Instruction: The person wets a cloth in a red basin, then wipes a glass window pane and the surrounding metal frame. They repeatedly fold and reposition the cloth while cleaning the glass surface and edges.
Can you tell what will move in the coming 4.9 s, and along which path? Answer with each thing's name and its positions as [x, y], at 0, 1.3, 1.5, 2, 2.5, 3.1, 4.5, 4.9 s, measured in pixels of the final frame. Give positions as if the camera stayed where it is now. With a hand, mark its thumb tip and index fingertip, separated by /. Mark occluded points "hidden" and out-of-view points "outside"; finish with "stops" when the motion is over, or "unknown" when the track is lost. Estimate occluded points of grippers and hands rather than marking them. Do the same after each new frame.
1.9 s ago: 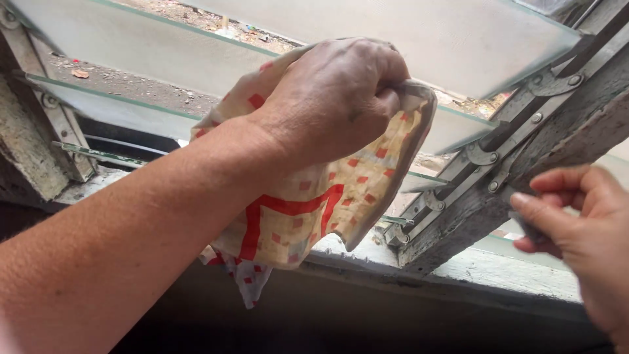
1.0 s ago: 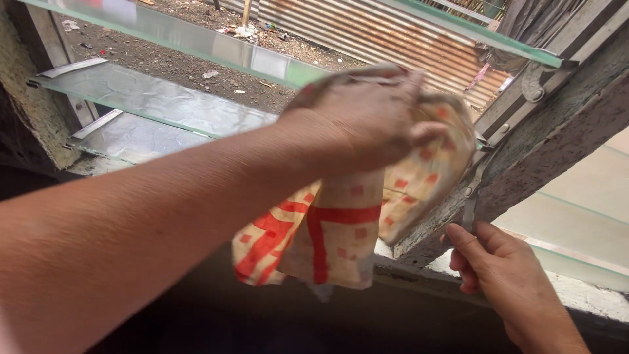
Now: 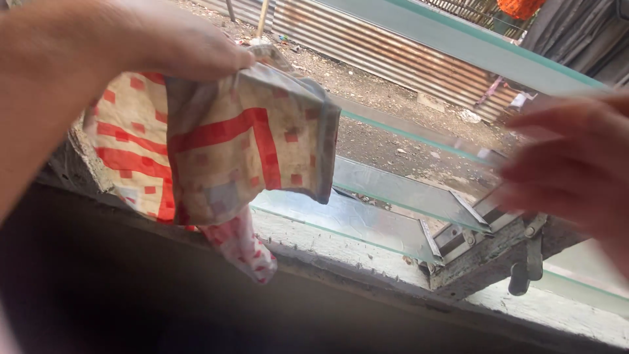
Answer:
cream cloth with red pattern: [216, 148] [316, 186] [330, 188] [282, 163] [229, 141] [214, 163] [196, 163] [195, 157]
left hand: [259, 59]/[240, 82] [238, 52]/[228, 70] [240, 52]/[231, 68] [246, 53]/[239, 67] [239, 51]/[231, 64] [200, 51]/[195, 45] [100, 45]/[89, 3] [99, 40]/outside
right hand: [521, 127]/[482, 129] [407, 117]/[409, 146] [412, 117]/[414, 136] [366, 101]/[371, 120] [277, 66]/[287, 86] [235, 74]/[234, 48] [121, 8]/[133, 21] [133, 8]/[143, 13]

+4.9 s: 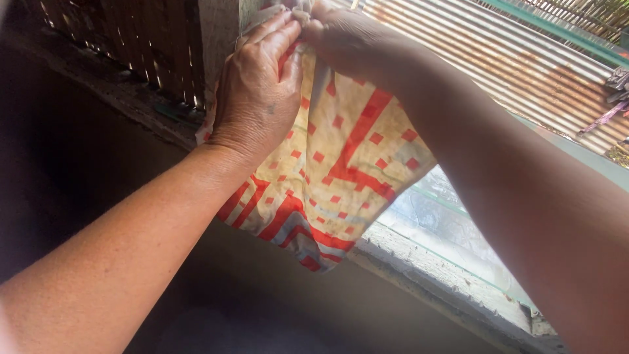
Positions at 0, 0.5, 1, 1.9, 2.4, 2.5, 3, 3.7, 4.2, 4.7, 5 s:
cream cloth with red pattern: [319, 157] [320, 154] [320, 165] [311, 161] [315, 163] [311, 163] [324, 176] [312, 154] [422, 241] [432, 242] [426, 239]
glass louvre window slats: [570, 149] [570, 149] [570, 149] [570, 149] [570, 149] [570, 149] [570, 149] [570, 149] [570, 149] [410, 127] [423, 127]
left hand: [290, 55]/[296, 26] [290, 57]/[298, 26] [305, 56]/[308, 38] [294, 55]/[296, 45] [270, 66]/[264, 36] [264, 58]/[262, 36] [267, 62]/[262, 59] [286, 39]/[275, 47] [434, 83]/[425, 77] [458, 113]/[412, 121] [458, 116]/[411, 114]
right hand: [309, 34]/[309, 38] [309, 25]/[308, 32] [311, 36]/[311, 43] [316, 42]/[311, 46] [305, 46]/[304, 59] [304, 55]/[293, 56] [301, 57]/[288, 62] [304, 44]/[311, 61] [473, 168]/[468, 141] [473, 158]/[473, 141] [462, 152]/[460, 127]

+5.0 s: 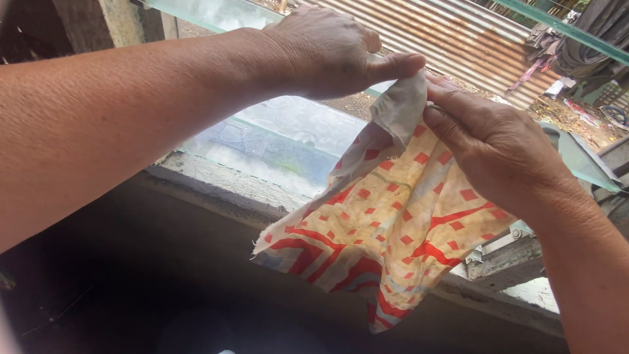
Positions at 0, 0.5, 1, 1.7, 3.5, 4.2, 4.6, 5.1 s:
cream cloth with red pattern: [393, 206] [355, 179] [356, 186] [406, 201] [447, 120] [366, 178] [319, 175] [339, 153]
glass louvre window slats: [378, 87] [352, 52] [356, 53] [366, 65] [306, 73] stops
left hand: [414, 70]/[364, 71] [331, 64]/[335, 34] [319, 76]/[336, 60] [323, 74]/[331, 56] [419, 17]/[412, 24] outside/[384, 31] [303, 69]/[321, 70] [290, 67]/[299, 69]
right hand: [422, 111]/[417, 82] [399, 98]/[389, 56] [425, 106]/[413, 80] [472, 98]/[453, 93] outside [453, 140]/[430, 142] [459, 156]/[427, 156] [501, 145]/[486, 148]

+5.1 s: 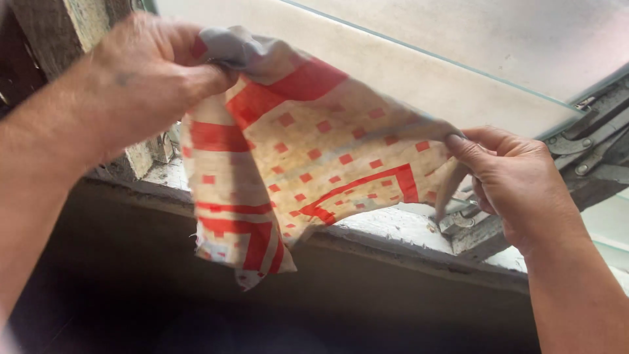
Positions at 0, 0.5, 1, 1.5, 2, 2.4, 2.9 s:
cream cloth with red pattern: [300, 152] [335, 145] [351, 176] [379, 173] [362, 202] [363, 208] [371, 215]
left hand: [236, 64]/[248, 67] [269, 18]/[278, 6] [390, 47]/[386, 37] [379, 117]/[428, 45] [375, 115]/[410, 104] [356, 124]/[404, 87] [367, 142]/[402, 98]
right hand: [459, 132]/[446, 136] [485, 101]/[535, 60] [441, 144]/[493, 75] [460, 115]/[514, 84] [464, 111]/[438, 105] [469, 122]/[448, 103] [466, 151]/[480, 137]

